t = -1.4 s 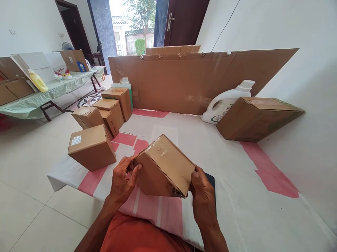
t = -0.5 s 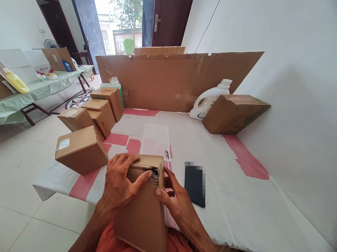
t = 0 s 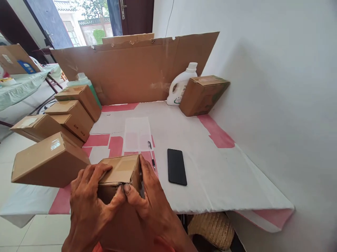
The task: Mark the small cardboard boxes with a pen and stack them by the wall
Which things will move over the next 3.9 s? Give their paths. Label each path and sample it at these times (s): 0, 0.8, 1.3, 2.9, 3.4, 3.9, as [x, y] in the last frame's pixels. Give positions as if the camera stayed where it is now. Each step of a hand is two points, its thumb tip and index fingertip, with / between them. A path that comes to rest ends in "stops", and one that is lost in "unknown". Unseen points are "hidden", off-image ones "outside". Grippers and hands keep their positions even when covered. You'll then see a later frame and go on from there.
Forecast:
plain brown cardboard box with a scribbled corner: [121, 200] [128, 195] [130, 198] [130, 195] [129, 196] [117, 200]
clear pen with black cap: [152, 155] [176, 148] [167, 168] [157, 158] stops
black smartphone: [177, 167] [177, 167] [177, 167] [177, 166] [166, 176] [142, 197]
left hand: [118, 181]/[114, 169] [133, 176]/[118, 156] [137, 174]/[124, 156] [132, 172]/[118, 156] [134, 176]/[120, 157] [126, 177]/[119, 161]
right hand: [123, 184]/[140, 156] [159, 146]/[159, 151] [144, 161]/[142, 161] [172, 173]/[180, 173] unknown

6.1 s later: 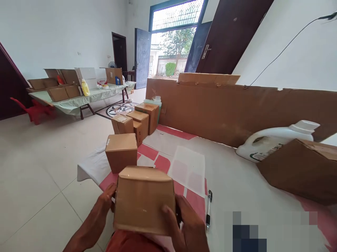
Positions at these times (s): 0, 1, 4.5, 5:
plain brown cardboard box with a scribbled corner: [145, 200] [103, 172] hidden [99, 159]
cardboard box with green print: [301, 170] [301, 170] [335, 172] [282, 175]
left hand: [111, 191]/[128, 186] [88, 169]/[90, 160] [312, 155]/[284, 152] [249, 146]/[256, 152]
right hand: [161, 204]/[161, 196] [124, 159]/[123, 155] unknown

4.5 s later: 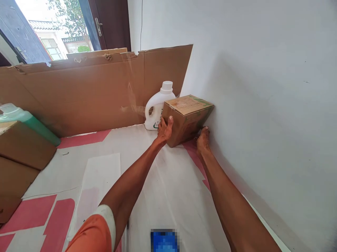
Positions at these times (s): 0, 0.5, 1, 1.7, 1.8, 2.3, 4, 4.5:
cardboard box with green print: [186, 119] [163, 144] [61, 217] hidden hidden outside hidden hidden
left hand: [170, 117]/[162, 118] [126, 140]/[141, 135] [11, 244]/[49, 198] outside outside outside unknown

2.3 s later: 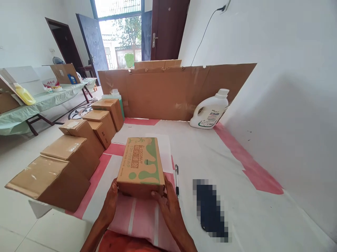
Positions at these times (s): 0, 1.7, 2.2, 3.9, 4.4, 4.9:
cardboard box with green print: [141, 167] [141, 225] [150, 236] [145, 227] [145, 230] [149, 234]
clear pen with black cap: [177, 181] [177, 181] [177, 181] hidden [183, 174] [168, 196]
black smartphone: [211, 210] [211, 210] [211, 210] [211, 210] [211, 210] [207, 203]
left hand: [116, 181]/[127, 175] outside/[131, 224] [126, 233]/[134, 211] [139, 231]/[137, 183] [124, 210]/[124, 175] [129, 211]/[127, 174]
right hand: [155, 187]/[161, 172] [138, 243]/[137, 221] [186, 180]/[187, 182] unknown

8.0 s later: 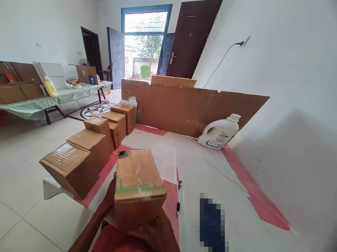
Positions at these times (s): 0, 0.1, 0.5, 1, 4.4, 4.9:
plain brown cardboard box with a scribbled corner: [72, 169] [72, 169] [72, 169] [72, 169] [87, 177] [157, 179]
cardboard box with green print: [138, 188] [141, 190] [143, 173] [147, 169] [241, 146] [241, 146]
right hand: [142, 222]/[144, 212] [146, 218]/[147, 212] [163, 192]/[167, 175] [171, 168]/[168, 163] [85, 201]/[102, 169] [163, 191]/[162, 182]

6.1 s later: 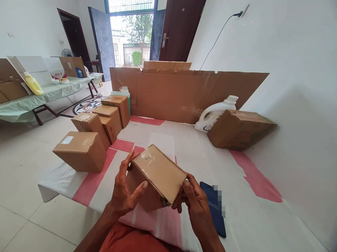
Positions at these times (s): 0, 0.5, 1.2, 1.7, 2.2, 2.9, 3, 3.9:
plain brown cardboard box with a scribbled corner: [156, 177] [149, 170] [145, 218] [148, 219] [148, 224] [149, 226] [148, 225] [150, 219]
clear pen with black cap: [179, 179] [179, 179] [179, 179] [179, 179] [179, 179] [199, 199] [197, 199] [183, 179]
left hand: [145, 180]/[132, 152] [136, 165]/[130, 150] [157, 183]/[145, 180] [157, 184]/[147, 183] [156, 191]/[151, 177] [161, 192]/[150, 182] [161, 192]/[150, 182] [157, 185]/[147, 177]
right hand: [183, 179]/[175, 171] [157, 182]/[172, 161] [165, 191]/[161, 188] [163, 187]/[163, 173] [175, 185]/[179, 188] [174, 187]/[171, 188] [171, 186]/[169, 189] [181, 188]/[185, 188]

